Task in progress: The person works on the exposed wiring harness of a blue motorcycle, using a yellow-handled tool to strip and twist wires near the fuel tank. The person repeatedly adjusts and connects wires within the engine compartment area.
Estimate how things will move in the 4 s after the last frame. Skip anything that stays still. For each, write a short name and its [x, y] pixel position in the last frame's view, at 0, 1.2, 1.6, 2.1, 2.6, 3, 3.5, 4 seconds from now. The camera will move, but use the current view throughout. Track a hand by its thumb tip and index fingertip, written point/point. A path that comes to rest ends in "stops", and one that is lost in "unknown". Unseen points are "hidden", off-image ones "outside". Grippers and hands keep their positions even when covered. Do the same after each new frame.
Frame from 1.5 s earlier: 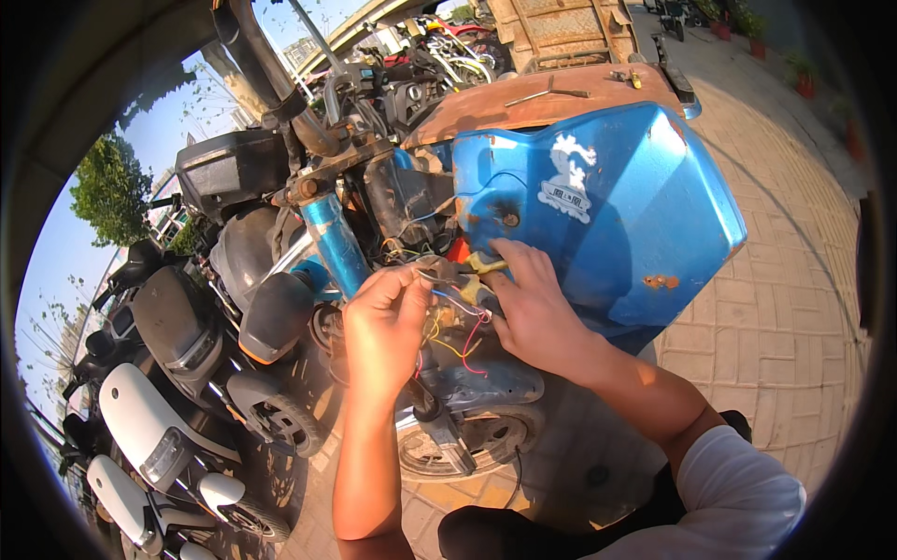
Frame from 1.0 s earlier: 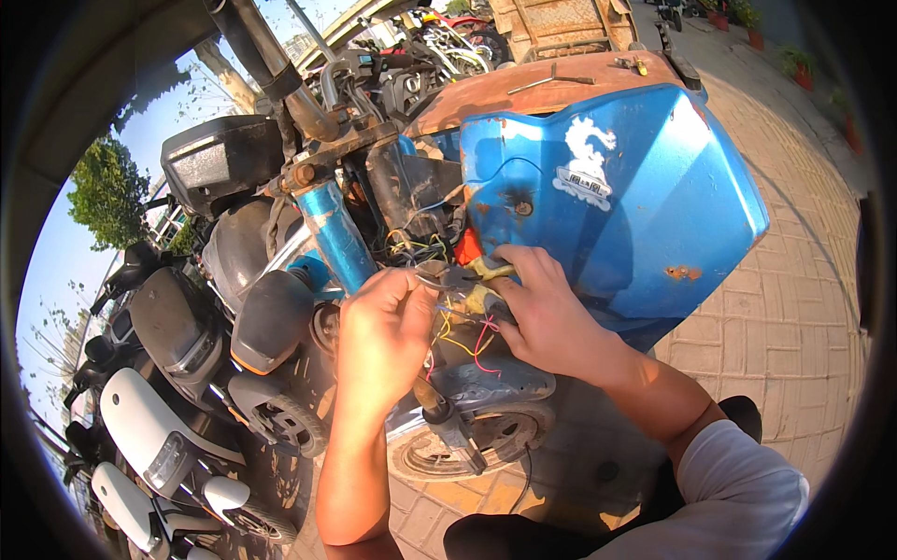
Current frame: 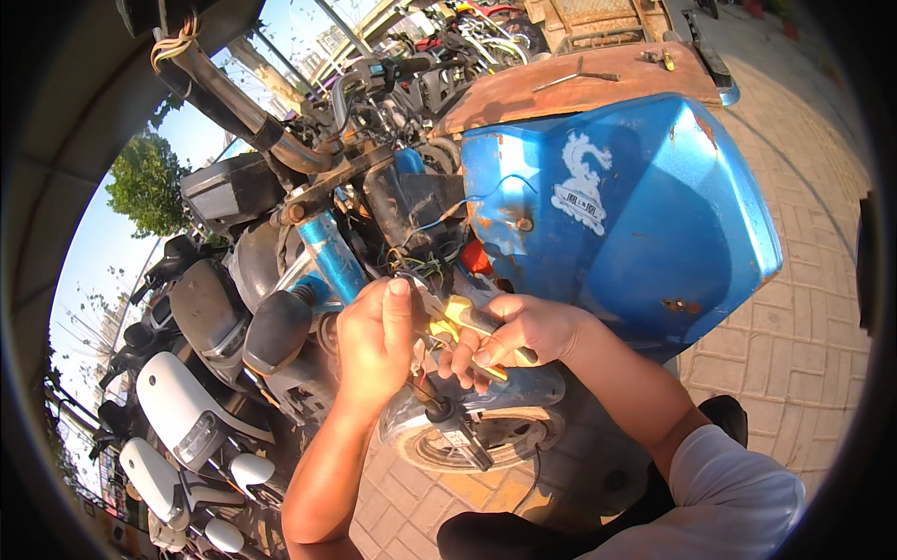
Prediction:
yellow-handled pliers: [462, 322] [591, 434] [598, 441] [610, 452] stops
multicolored wiring harness: [421, 269] [421, 269] [427, 294] [433, 279] [421, 289] [414, 292] [417, 295] [423, 297]
left hand: [401, 280]/[408, 316] [366, 344]/[362, 318] [387, 347]/[382, 333] [424, 329]/[416, 325] [460, 351]/[459, 341] [462, 350]/[455, 340] [455, 350]/[437, 335] [452, 341]/[432, 325]
right hand: [476, 361]/[452, 368] [604, 446]/[607, 434] [443, 372]/[440, 345] [474, 233]/[484, 237] [436, 291]/[429, 290] [440, 304]/[426, 300] [446, 307]/[439, 305] [462, 311]/[461, 306]

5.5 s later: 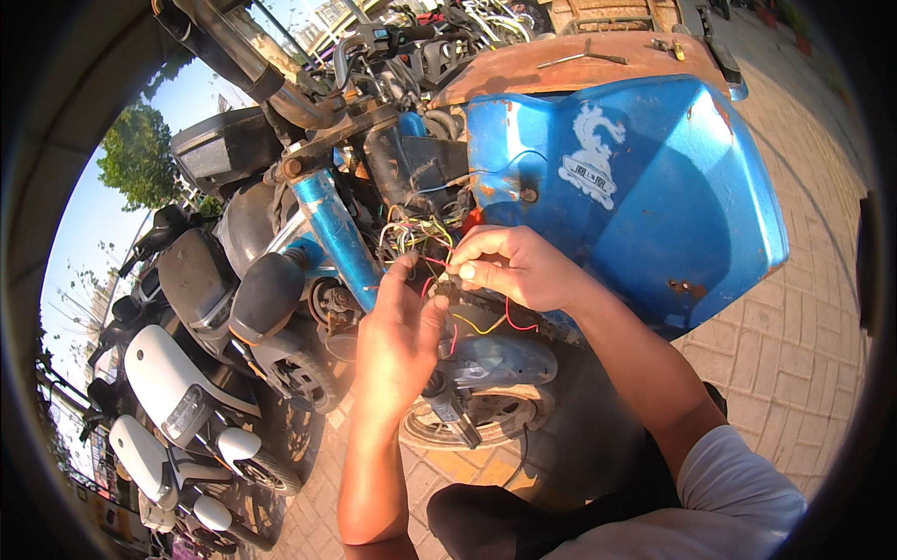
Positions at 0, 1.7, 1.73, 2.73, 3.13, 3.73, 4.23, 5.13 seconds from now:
short wire lead with white connector: hidden [357, 262] [356, 262] [365, 284] [366, 282] [368, 276] [364, 272] [375, 295]
left hand: [435, 297]/[415, 262] [424, 281]/[434, 261] [423, 282]/[433, 263] [429, 279]/[431, 281] [434, 276]/[430, 277] [445, 276]/[439, 272] [443, 268]/[441, 259] [435, 293]/[435, 284]
right hand: [460, 269]/[452, 268] [454, 277]/[456, 275] [454, 277]/[456, 276] [457, 290]/[462, 285] [456, 282]/[461, 270] [456, 273]/[456, 265] [446, 268]/[442, 250] [462, 283]/[457, 277]

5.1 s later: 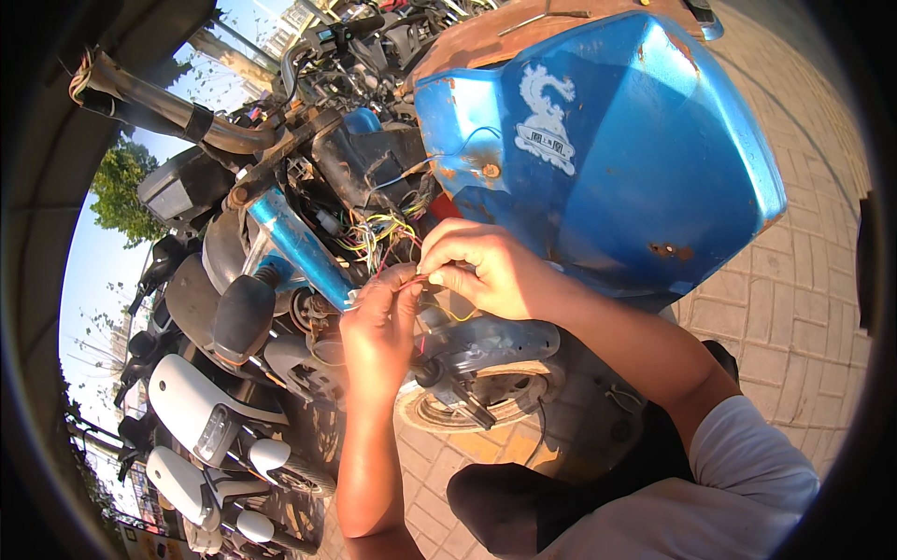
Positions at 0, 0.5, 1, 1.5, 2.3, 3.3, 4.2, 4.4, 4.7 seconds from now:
yellow-handled pliers: [622, 399] [622, 399] [607, 385] [475, 414] [471, 277] [469, 291] [470, 285] [470, 284] [467, 297]
left hand: [411, 286]/[410, 277] [412, 289]/[409, 287] [414, 290]/[409, 292] [409, 281]/[408, 284] [408, 277]/[408, 281] [414, 285]/[411, 284] [410, 281]/[409, 284] [411, 280]/[408, 277] [453, 296]/[417, 283]
right hand: [434, 273]/[428, 267] [584, 415]/[598, 410] [610, 407]/[618, 401] [591, 417]/[594, 413] [526, 294]/[522, 266] [523, 325]/[522, 305] [520, 310]/[517, 293] [519, 319]/[516, 299] [493, 336]/[495, 319]

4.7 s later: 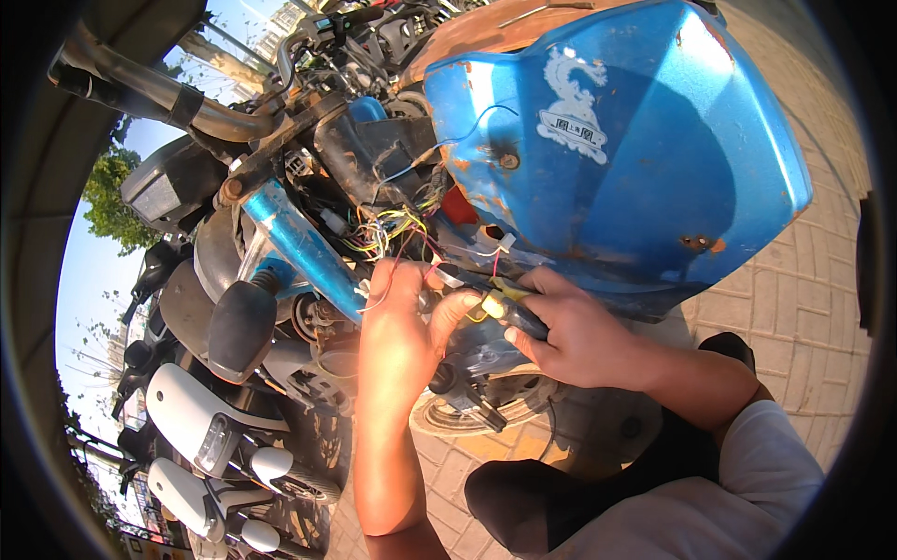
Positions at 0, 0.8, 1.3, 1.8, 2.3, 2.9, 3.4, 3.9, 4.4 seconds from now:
yellow-handled pliers: [498, 298] [517, 297] [557, 311] [531, 311] [504, 311] [519, 304] [516, 266] [500, 256] [503, 266]
short wire lead with white connector: [364, 290] [353, 285] [361, 286] [352, 293] [350, 297] [347, 298] [338, 295] [354, 296] [350, 291]
left hand: [472, 297]/[431, 284] [448, 287]/[410, 300] [459, 272]/[443, 260] [425, 274]/[417, 240] [413, 277]/[393, 229] [412, 270]/[406, 243] [420, 258]/[397, 256] [445, 253]/[433, 250] [448, 257]/[434, 247]
right hand: [514, 338]/[514, 320] [510, 341]/[501, 337] [541, 349]/[530, 344] [554, 353]/[540, 330] [527, 351]/[523, 328] [544, 344]/[543, 326] [542, 315]/[536, 276] [543, 285]/[541, 253] [544, 309]/[546, 294]

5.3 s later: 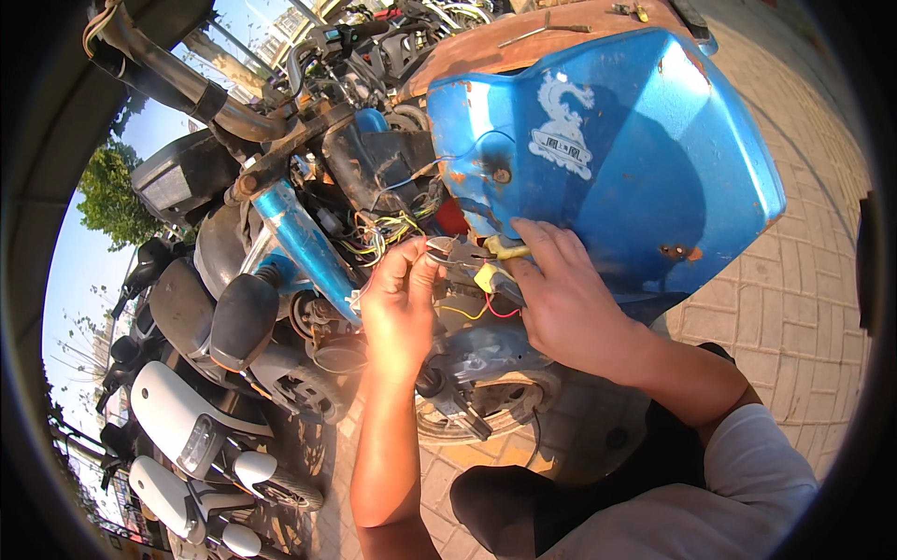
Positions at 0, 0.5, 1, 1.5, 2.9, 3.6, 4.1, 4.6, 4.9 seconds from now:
yellow-handled pliers: [488, 265] [489, 264] [482, 265] [481, 262] [517, 288] [565, 414] stops
multicolored wiring harness: [397, 239] [398, 238] [400, 236] [401, 232] [402, 245] [403, 243] [388, 232] [380, 233] [397, 230]
short wire lead with white connector: [356, 300] [353, 302] [353, 302] [356, 298] [329, 299] [341, 295] [347, 293] [353, 284] [360, 281]
left hand: [432, 255]/[424, 232] [434, 256]/[409, 220] [436, 264]/[413, 220] [464, 251]/[429, 269] [393, 266]/[389, 257] [400, 251]/[402, 248] [402, 246]/[403, 239] [412, 250]/[412, 247] [418, 252]/[416, 246]
right hand: [531, 302]/[518, 262] [525, 307]/[517, 274] [516, 308]/[518, 288] [507, 304]/[503, 277] [529, 333]/[513, 314] [509, 379]/[508, 367] [413, 252]/[413, 242] [428, 242]/[395, 240] [437, 235]/[443, 231]

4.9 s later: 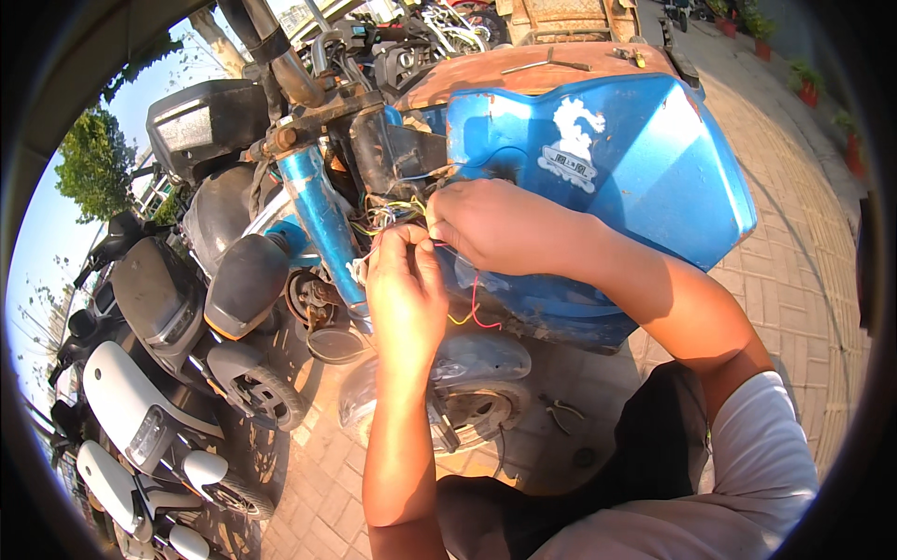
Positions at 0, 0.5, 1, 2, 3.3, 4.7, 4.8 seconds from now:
multicolored wiring harness: [405, 223] [407, 226] [408, 225] hidden [410, 228] [400, 250] [400, 250]
short wire lead with white connector: [360, 269] [356, 273] [353, 272] hidden [349, 274] [365, 290] [365, 290]
left hand: [422, 246]/[421, 240] [428, 246]/[428, 237] [428, 245]/[429, 240] [413, 247]/[400, 235] [416, 242]/[416, 235] [432, 324]/[429, 318] [426, 322]/[418, 313]
right hand: [445, 232]/[449, 229] [440, 227]/[454, 221] [447, 245]/[460, 241] [397, 231]/[403, 256] [431, 235]/[436, 231] [519, 435]/[542, 423] [559, 426]/[567, 411]

